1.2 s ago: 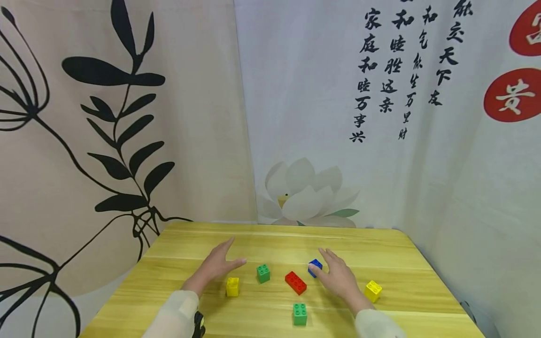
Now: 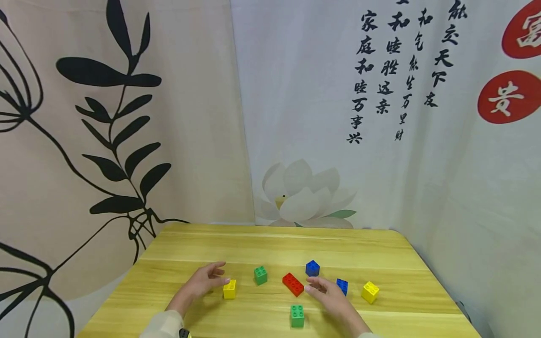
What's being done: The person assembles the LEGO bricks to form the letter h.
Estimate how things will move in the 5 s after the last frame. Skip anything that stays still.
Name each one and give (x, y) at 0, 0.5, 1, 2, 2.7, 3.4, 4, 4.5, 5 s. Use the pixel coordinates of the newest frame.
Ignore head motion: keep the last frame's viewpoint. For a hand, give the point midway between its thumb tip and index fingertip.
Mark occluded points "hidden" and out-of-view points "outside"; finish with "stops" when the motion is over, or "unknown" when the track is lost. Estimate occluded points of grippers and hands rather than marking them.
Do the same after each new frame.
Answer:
yellow square brick: (230, 289) (230, 289) (230, 289) (230, 288) (232, 283) (238, 279) (249, 276) (256, 280) (261, 285)
green square brick: (297, 315) (297, 315) (297, 315) (294, 312) (285, 306) (272, 299) (265, 298) stops
left hand: (223, 270) (223, 279) (223, 283) (224, 285) (227, 279) (232, 275) (244, 273) (251, 277) (255, 282)
right hand: (301, 282) (298, 297) (296, 309) (291, 309) (281, 303) (269, 297) (262, 295) stops

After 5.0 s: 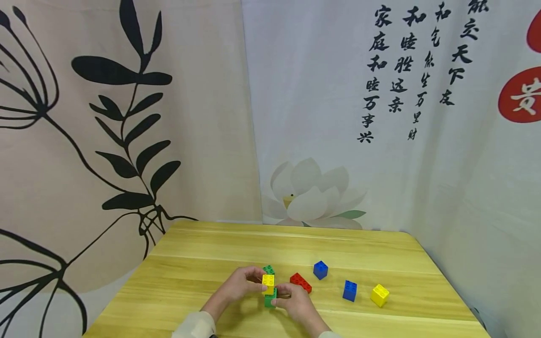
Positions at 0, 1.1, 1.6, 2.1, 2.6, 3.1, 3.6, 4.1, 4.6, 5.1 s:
left hand: (263, 282) (265, 284) (267, 285) (266, 283) (267, 283) (266, 286) (264, 286) (260, 280) (269, 256) (290, 250)
right hand: (267, 295) (266, 295) (265, 296) (266, 295) (266, 294) (267, 294) (270, 297) (272, 294) (300, 264) (343, 256)

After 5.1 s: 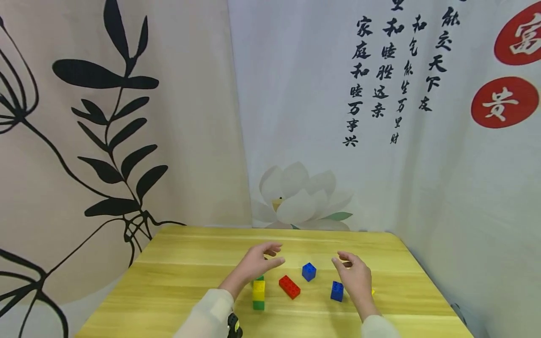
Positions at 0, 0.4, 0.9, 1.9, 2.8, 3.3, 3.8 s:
blue square brick: (337, 291) (337, 291) (337, 291) (337, 291) (336, 292) (332, 295) (327, 299)
yellow square brick: (374, 292) (374, 292) (374, 292) (364, 293) (363, 294) (356, 290) (344, 284)
left hand: (279, 252) (297, 255) (315, 267) (329, 284) (331, 287) (327, 292) (323, 298)
right hand: (330, 256) (356, 260) (370, 272) (363, 291) (362, 292) (356, 289) (342, 282)

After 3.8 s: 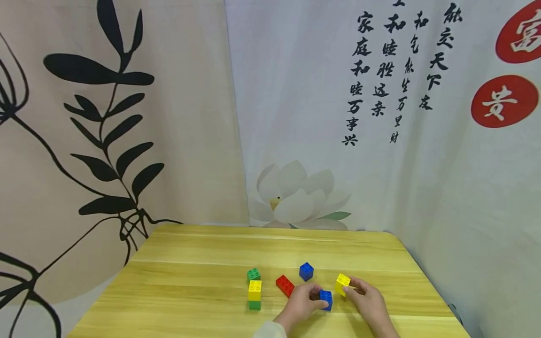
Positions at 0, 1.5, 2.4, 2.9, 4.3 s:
yellow square brick: (342, 284) (324, 293) stops
left hand: (321, 298) (317, 302) (317, 302) (316, 301) (304, 274)
right hand: (340, 282) (321, 290) (319, 291) (317, 291) (319, 274)

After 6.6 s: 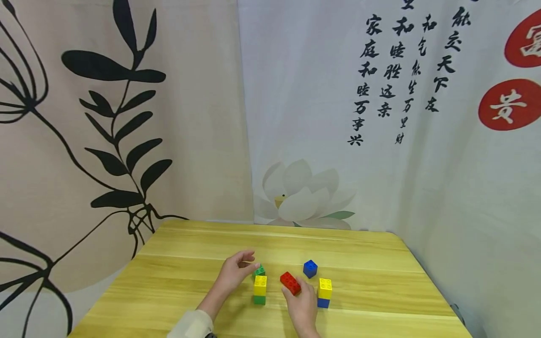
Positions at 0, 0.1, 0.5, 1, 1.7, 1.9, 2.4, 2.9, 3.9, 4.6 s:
yellow square brick: (260, 285) (260, 285) (260, 285) (260, 285) (260, 285) (260, 285) (261, 286) (261, 286) (275, 285) (289, 285)
green square brick: (260, 300) (260, 300) (260, 300) (260, 300) (260, 300) (260, 300) (261, 300) (260, 300) (274, 300) (288, 300)
red rectangular brick: (290, 283) (290, 283) (290, 282) (291, 282) (290, 281) (290, 281) (290, 282) (285, 275) (305, 250) (321, 254)
left hand: (252, 258) (251, 259) (249, 264) (249, 268) (252, 277) (252, 278) (256, 281) (257, 283) (269, 282) (284, 282)
right hand: (286, 282) (286, 283) (288, 283) (288, 285) (289, 285) (288, 285) (288, 285) (283, 280) (305, 254) (322, 257)

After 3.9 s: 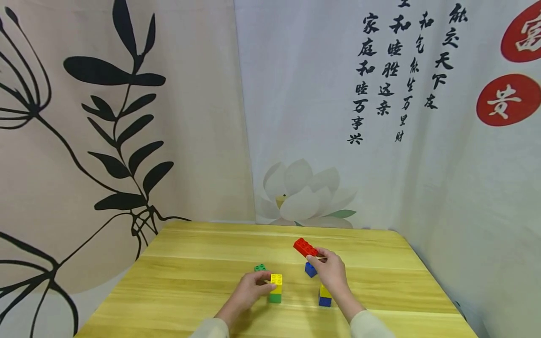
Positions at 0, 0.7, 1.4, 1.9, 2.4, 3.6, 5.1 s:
yellow square brick: (276, 284) (290, 284) (300, 285) (304, 286) (308, 286) (310, 289) (310, 291)
green square brick: (276, 299) (289, 299) (298, 300) (303, 301) (306, 300) stops
red rectangular brick: (306, 249) (321, 253) (321, 265) (321, 268) (319, 271) (317, 278) (316, 278)
left hand: (271, 281) (285, 281) (295, 282) (299, 283) (303, 283) (305, 284) (307, 279)
right hand: (306, 253) (323, 255) (321, 266) (321, 269) (319, 271) (315, 277) (321, 285)

